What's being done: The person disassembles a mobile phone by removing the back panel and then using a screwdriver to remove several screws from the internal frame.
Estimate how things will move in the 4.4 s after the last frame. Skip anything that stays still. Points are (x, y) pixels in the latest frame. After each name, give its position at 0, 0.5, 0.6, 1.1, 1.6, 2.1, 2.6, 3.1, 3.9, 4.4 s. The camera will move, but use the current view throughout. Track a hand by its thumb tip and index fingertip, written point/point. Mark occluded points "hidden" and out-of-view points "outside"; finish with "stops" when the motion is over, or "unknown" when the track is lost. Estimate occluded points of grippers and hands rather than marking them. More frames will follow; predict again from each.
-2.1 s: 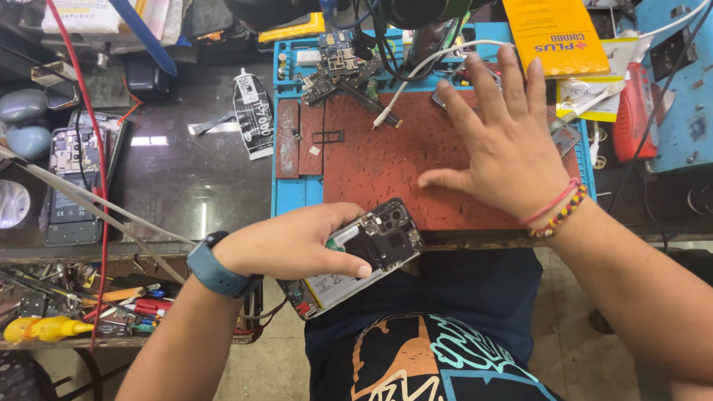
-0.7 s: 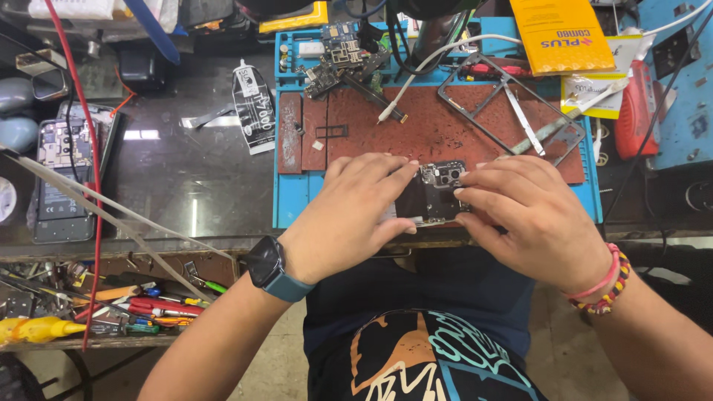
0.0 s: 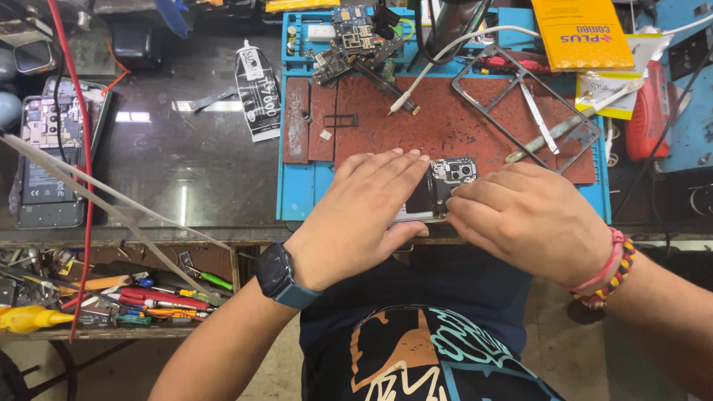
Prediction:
black and silver motherboard cover plate: (448, 184) (450, 183) (451, 184) (453, 178) (452, 182) (497, 152) (527, 135) (532, 130) stops
left hand: (420, 230)/(423, 158) (420, 229)/(422, 157) (419, 229)/(421, 157) (419, 229)/(425, 155) (433, 209)/(447, 167) (460, 198)/(469, 126) (381, 240)/(377, 187) (365, 245)/(337, 171) (365, 241)/(333, 170) (367, 240)/(336, 171)
right hand: (455, 223)/(454, 205) (461, 232)/(450, 211) (459, 234)/(449, 213) (459, 236)/(449, 215) (465, 235)/(454, 215) (520, 175)/(527, 159) (551, 165)/(548, 151) (466, 268)/(453, 211) (464, 272)/(452, 211) (496, 244)/(457, 211)

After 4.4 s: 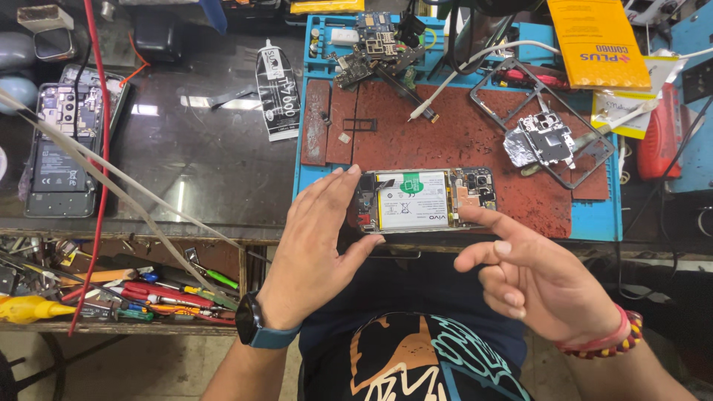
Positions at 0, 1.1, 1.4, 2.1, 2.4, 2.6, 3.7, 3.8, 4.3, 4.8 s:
opened smartphone with white battery: (427, 200) (452, 190) (454, 194) (455, 196) stops
red precision screwdriver: (535, 78) (535, 78) (535, 78) (535, 78) (535, 78) (535, 78) (535, 78) (535, 78) (550, 88) hidden
left hand: (377, 239)/(353, 170) (399, 243)/(373, 165) (395, 236)/(370, 163) (393, 236)/(368, 159) (400, 237)/(371, 160) (407, 239)/(374, 166) stops
right hand: (504, 249)/(465, 216) (404, 239)/(397, 219) (413, 248)/(406, 230) (411, 248)/(402, 228) (425, 256)/(412, 229) (476, 239)/(477, 224) (599, 112)/(597, 98) (575, 100)/(569, 92) (569, 104)/(570, 87) unknown

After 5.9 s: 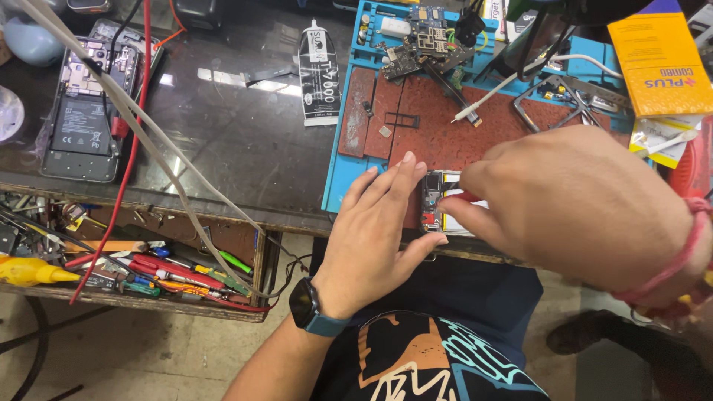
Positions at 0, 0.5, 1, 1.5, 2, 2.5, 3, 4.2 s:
opened smartphone with white battery: (474, 205) (452, 213) (461, 208) (467, 214) (494, 203) (494, 203) (487, 196) (492, 202)
red precision screwdriver: (466, 197) hidden hidden hidden (537, 128) (572, 175) (441, 244) (442, 283)
left hand: (442, 239)/(418, 164) (442, 240)/(414, 162) (443, 240)/(418, 161) (443, 234)/(427, 163) (464, 157)/(462, 151) (417, 195)/(425, 156) (420, 241)/(424, 156) (424, 236)/(420, 145)
right hand: (458, 215)/(495, 204) (448, 235)/(426, 203) (452, 224)/(452, 195) (471, 208)/(468, 191) (530, 147)/(529, 122) (558, 201)/(543, 179) (442, 247)/(455, 224) (438, 242)/(462, 247)

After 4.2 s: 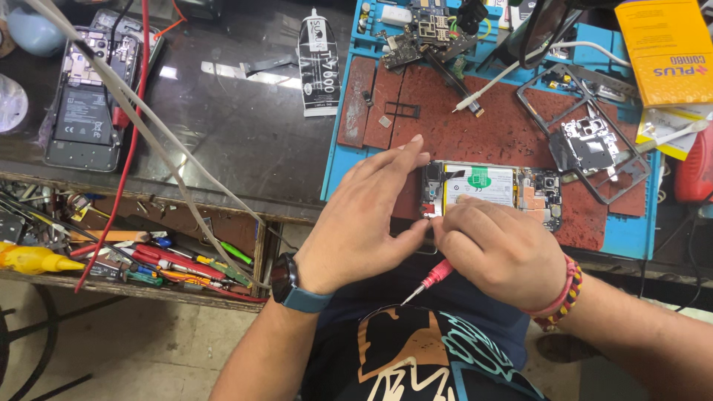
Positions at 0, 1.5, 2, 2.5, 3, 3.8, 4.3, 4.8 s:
opened smartphone with white battery: (490, 192) (492, 193) (496, 196) (506, 201) (506, 202) (506, 202) (497, 195) (493, 191)
red precision screwdriver: (439, 273) (536, 162) (570, 252) (501, 357) (605, 295) (647, 243) (536, 197) (531, 204)
left hand: (421, 226)/(416, 133) (438, 228)/(420, 138) (439, 231)/(443, 198) (441, 232)/(439, 187) (442, 235)/(437, 170) (445, 231)/(430, 166) (441, 232)/(424, 213) (433, 231)/(421, 219)
right hand: (435, 232)/(459, 237) (507, 169)/(516, 152) (581, 285)/(576, 243) (515, 358)/(492, 353) (578, 278)/(591, 281) (650, 225)/(619, 204) (529, 199)/(538, 182) (504, 201)/(532, 185)

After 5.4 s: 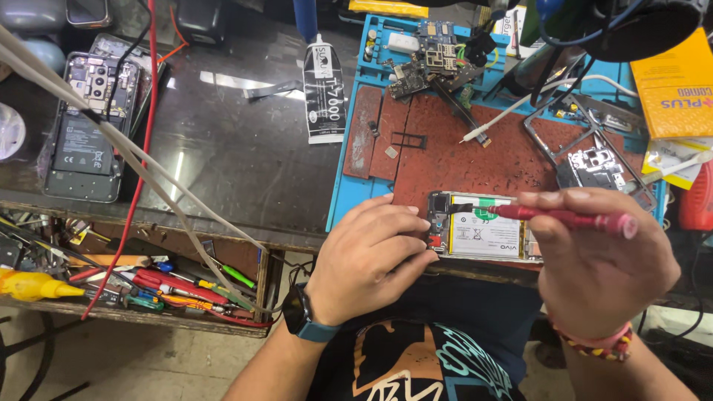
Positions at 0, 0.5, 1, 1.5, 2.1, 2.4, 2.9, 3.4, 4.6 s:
opened smartphone with white battery: (496, 228) (496, 228) (488, 228) (488, 226) (494, 229) (492, 228) (492, 231) (493, 231) (484, 212)
red precision screwdriver: (557, 217) (521, 185) (493, 179) (494, 178) hidden hidden hidden (449, 182) (444, 259)
left hand: (431, 256)/(419, 248) (435, 253)/(430, 238) (431, 253)/(429, 237) (430, 251)/(428, 234) (428, 248)/(425, 234) (427, 246)/(422, 233) (427, 245)/(423, 232) (427, 242)/(421, 227) (423, 220)/(434, 176)
right hand: (540, 218)/(570, 191) (510, 192)/(525, 165) (481, 191)/(494, 161) (482, 189)/(495, 159) (467, 186)/(492, 177) (467, 194)/(483, 180) (456, 199)/(471, 169) (457, 195)/(480, 177) (453, 265)/(468, 242)

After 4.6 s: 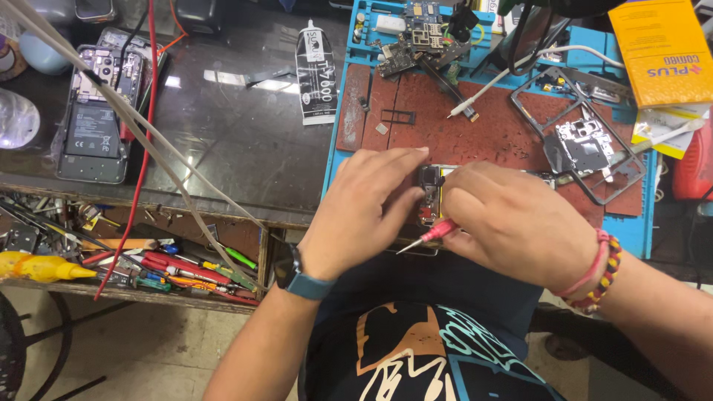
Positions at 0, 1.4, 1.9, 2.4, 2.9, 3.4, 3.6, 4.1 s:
opened smartphone with white battery: (474, 184) (487, 192) (489, 194) (491, 196) stops
red precision screwdriver: (437, 232) (434, 254) (434, 256) (432, 271) (442, 266) (591, 184) (628, 128) (507, 207)
small black loudspeaker module: (429, 184) (429, 191) (431, 191) (434, 190) (437, 187) (503, 145) (523, 128) (531, 123)
left hand: (416, 195)/(424, 151) (420, 222)/(427, 166) (421, 222)/(429, 163) (419, 223)/(429, 167) (425, 221)/(430, 154) (422, 217)/(426, 144) (419, 216)/(426, 147) (411, 208)/(432, 157)
right hand: (446, 238)/(459, 213) (432, 242)/(454, 228) (433, 234)/(454, 228) (431, 229)/(452, 234) (434, 223)/(459, 240) (540, 158)/(564, 188) (568, 129)/(597, 157) (477, 220)/(504, 217)

